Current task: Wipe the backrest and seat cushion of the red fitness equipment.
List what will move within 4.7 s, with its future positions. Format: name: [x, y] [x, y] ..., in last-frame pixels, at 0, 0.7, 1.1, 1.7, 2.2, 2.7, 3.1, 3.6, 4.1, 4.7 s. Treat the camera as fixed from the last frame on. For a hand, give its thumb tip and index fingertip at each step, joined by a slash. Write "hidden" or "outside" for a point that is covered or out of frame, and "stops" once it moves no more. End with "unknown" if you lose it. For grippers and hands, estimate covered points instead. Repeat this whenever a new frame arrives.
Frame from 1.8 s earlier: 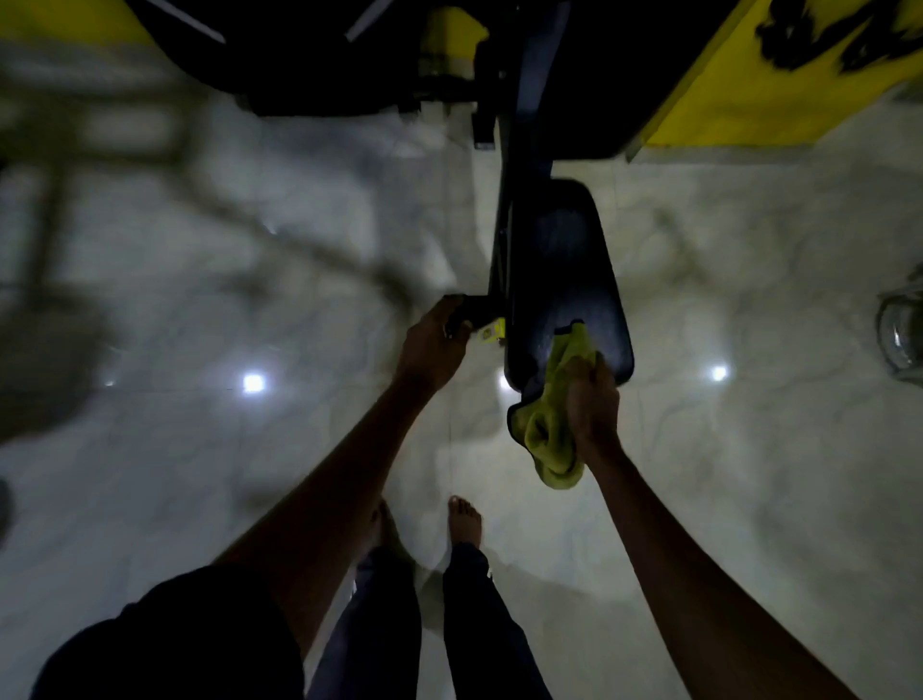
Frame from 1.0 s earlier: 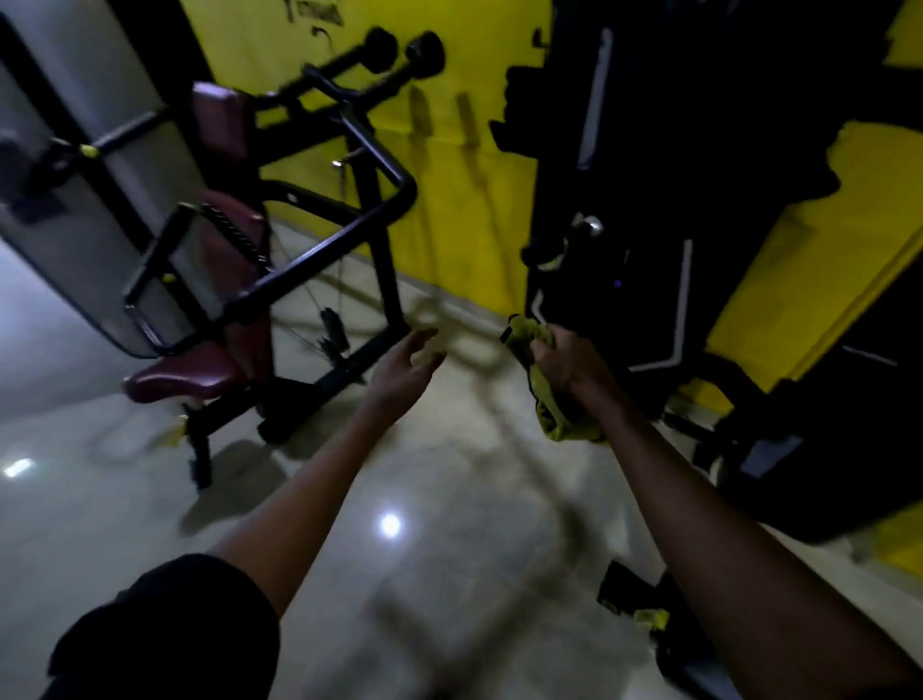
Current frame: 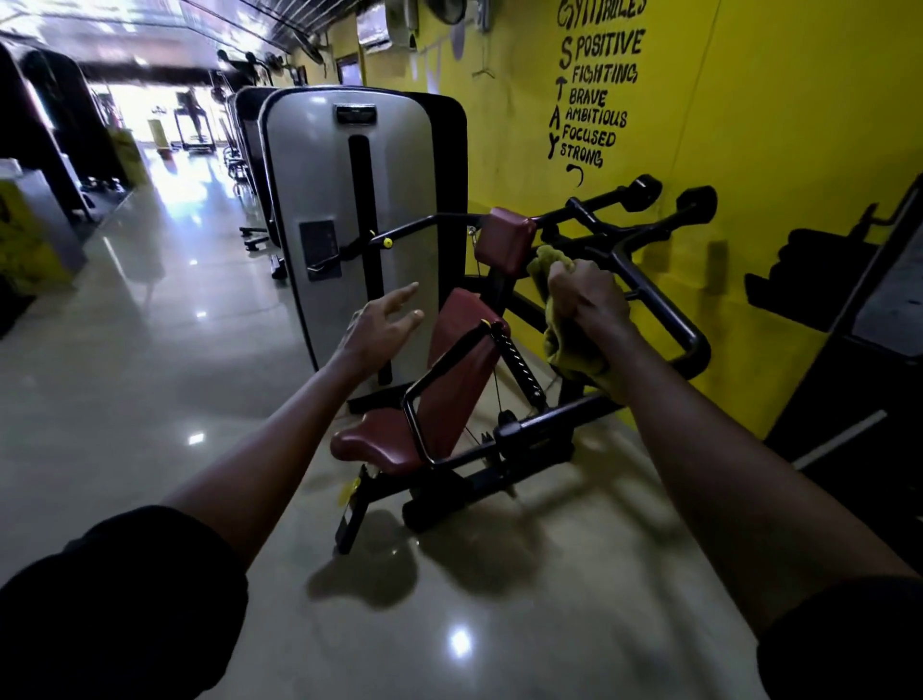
yellow-green towel: [567, 332] [505, 243] [510, 238] [519, 233] [510, 238] [508, 230] [499, 231] [495, 235] [501, 244] [499, 261]
left hand: [424, 311]/[419, 281] [397, 226]/[399, 206] [417, 211]/[423, 196] [466, 218]/[473, 205] [480, 229]/[488, 217] [476, 239]/[488, 224] [476, 211]/[485, 225] [483, 191]/[497, 215] [485, 218]/[497, 213] [483, 225]/[495, 226]
right hand: [558, 267]/[559, 280] [499, 202]/[511, 217] [510, 202]/[526, 213] [520, 216]/[539, 210] [504, 225]/[525, 216] [502, 220]/[521, 211] [489, 228]/[507, 212] [478, 244]/[488, 222] [492, 251]/[508, 220] [506, 243]/[526, 254]

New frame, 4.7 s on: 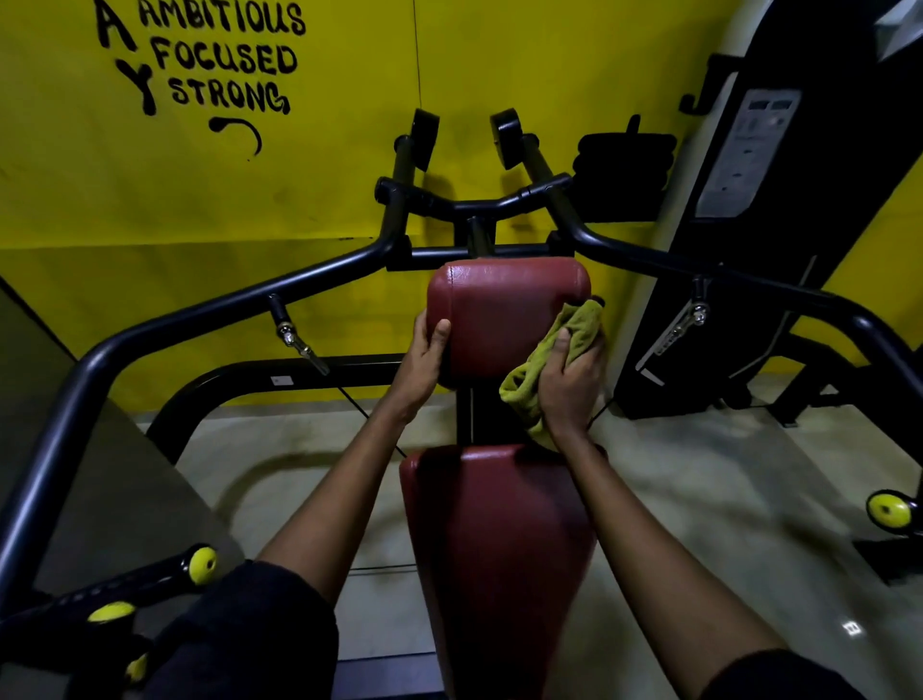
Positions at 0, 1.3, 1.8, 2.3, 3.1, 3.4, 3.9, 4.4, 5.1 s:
yellow-green towel: [548, 368] [406, 436] [592, 483] [539, 493] [505, 490] [559, 496] [513, 479] [458, 464] [446, 495]
left hand: [447, 321]/[442, 304] [452, 322]/[430, 334] [412, 456]/[413, 452] [412, 457]/[409, 457] [408, 483]/[399, 458] [408, 483]/[397, 459] [412, 507]/[397, 483] [438, 574]/[409, 536] [482, 662]/[464, 630]
right hand: [567, 330]/[587, 325] [429, 405]/[439, 395] [575, 464]/[598, 432] [481, 473]/[512, 436] [472, 488]/[485, 439] [535, 470]/[561, 456] [476, 474]/[490, 431] [412, 484]/[399, 444] [430, 529]/[394, 501]

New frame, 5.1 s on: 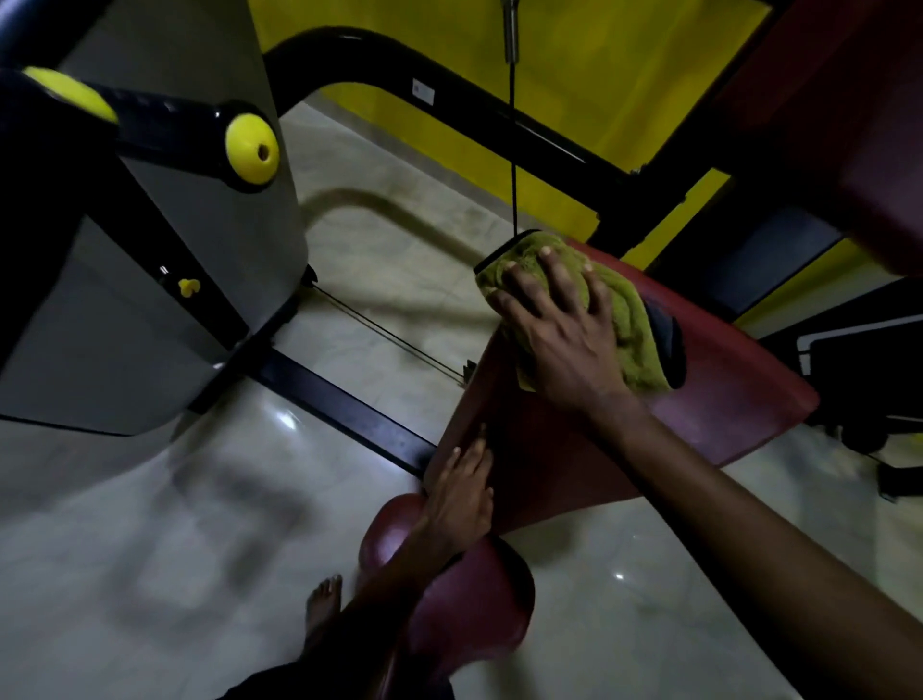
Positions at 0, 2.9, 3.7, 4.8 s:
yellow-green towel: [580, 315] [509, 497] [598, 426] [656, 379]
left hand: [489, 490]/[485, 453] [418, 533]/[419, 511] [466, 414]/[479, 372] [550, 357]/[571, 306]
right hand: [532, 341]/[512, 281] [482, 520]/[475, 510] [555, 444]/[551, 392] [605, 369]/[662, 321]

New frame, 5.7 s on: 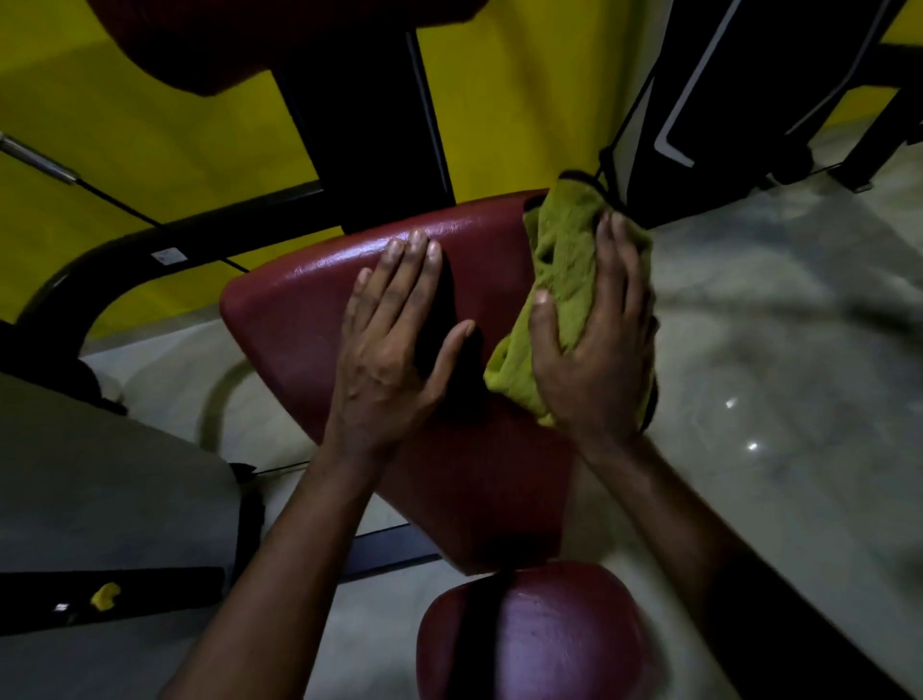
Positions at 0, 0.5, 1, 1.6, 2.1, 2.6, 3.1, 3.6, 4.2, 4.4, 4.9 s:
yellow-green towel: [573, 300] [572, 384] [577, 308] [551, 447] [541, 497] [524, 530] [480, 539] [481, 547] [541, 536] [538, 535] [582, 610]
left hand: [456, 316]/[420, 249] [469, 320]/[420, 251] [472, 321]/[422, 251] [422, 413]/[399, 357] [453, 465]/[461, 423] [449, 474]/[464, 434] [396, 500]/[413, 453] [412, 517]/[426, 471] [494, 521]/[525, 474] [492, 518]/[526, 473] [489, 613]/[507, 539]
right hand: [545, 294]/[610, 227] [573, 353]/[622, 314] [575, 289]/[625, 231] [558, 430]/[604, 412] [562, 476]/[586, 454] [553, 514]/[575, 512] [504, 525]/[516, 517] [506, 533]/[517, 523] [569, 523]/[575, 507] [568, 526]/[566, 510] [564, 584]/[567, 556]

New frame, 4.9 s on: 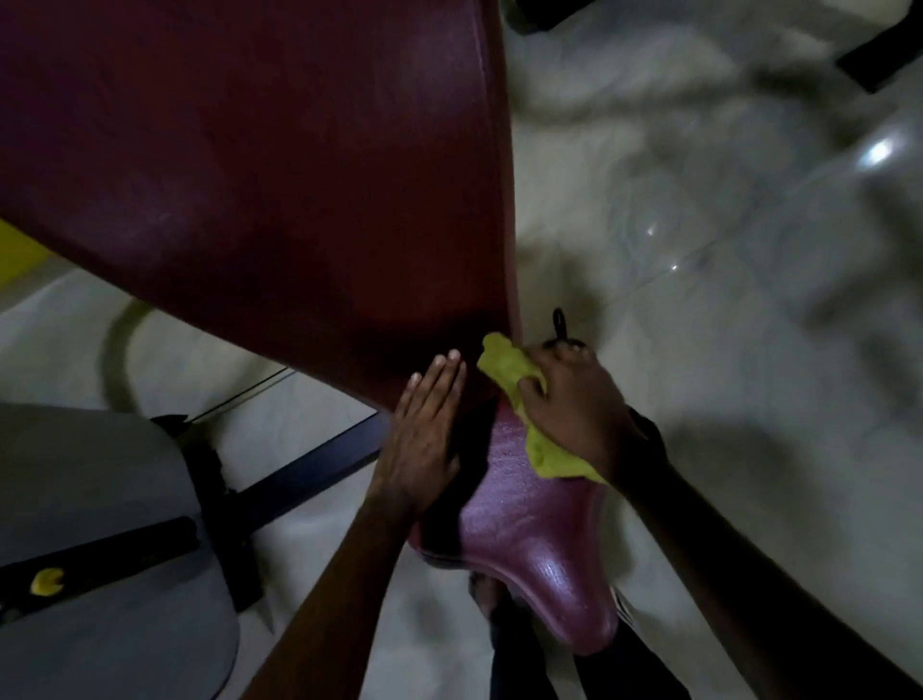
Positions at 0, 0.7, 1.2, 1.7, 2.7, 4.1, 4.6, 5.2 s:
yellow-green towel: [545, 411] [545, 468] [472, 515] [514, 463] [587, 632] [595, 603] [544, 576] [478, 528]
left hand: [455, 446]/[454, 370] [416, 519]/[393, 491] [346, 528]/[385, 514] [423, 515]/[401, 495] [476, 528]/[469, 482] [391, 530]/[406, 504] [369, 521]/[401, 501] [333, 612]/[363, 578]
right hand: [522, 392]/[520, 370] [515, 471]/[505, 419] [430, 544]/[431, 484] [475, 470]/[476, 421] [554, 635]/[556, 557] [567, 654]/[521, 590] [529, 617]/[470, 564] [450, 584]/[414, 554]

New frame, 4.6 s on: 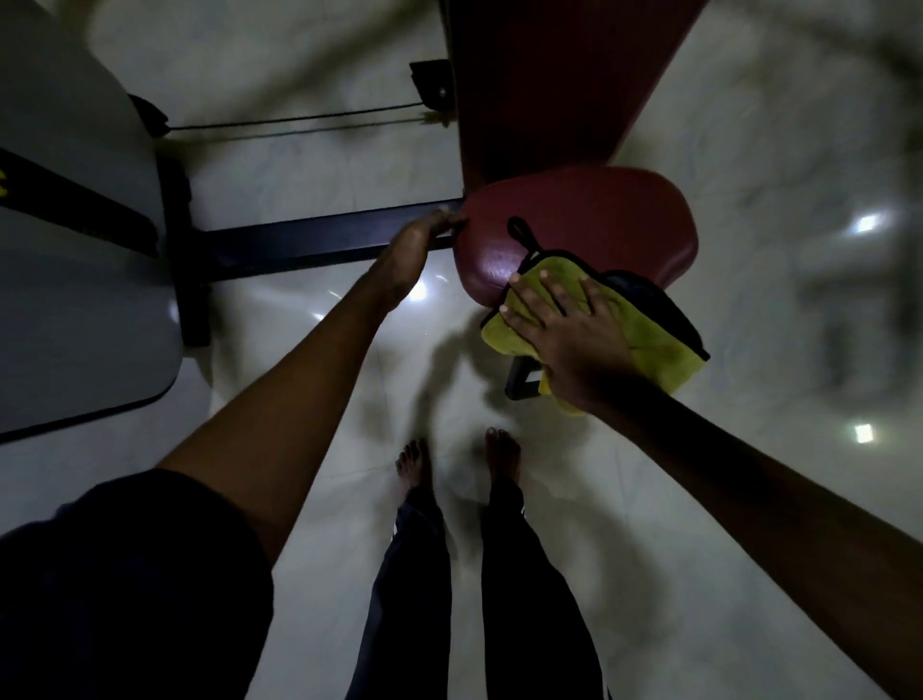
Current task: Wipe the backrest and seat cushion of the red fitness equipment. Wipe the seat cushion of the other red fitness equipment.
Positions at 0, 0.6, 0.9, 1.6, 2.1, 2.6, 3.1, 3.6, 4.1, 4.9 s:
yellow-green towel: [591, 326] [532, 276] [505, 256] [579, 243] [639, 308] [647, 342] outside hidden hidden hidden
left hand: [445, 206]/[469, 217] [359, 300]/[387, 294] [383, 293]/[404, 286] [489, 268]/[468, 251] [513, 269]/[469, 232] [507, 263]/[485, 227] outside unknown
right hand: [555, 364]/[519, 299] [482, 321]/[451, 287] [437, 276]/[445, 251] [526, 233]/[545, 194] [645, 257]/[684, 248] [657, 269]/[671, 266] unknown

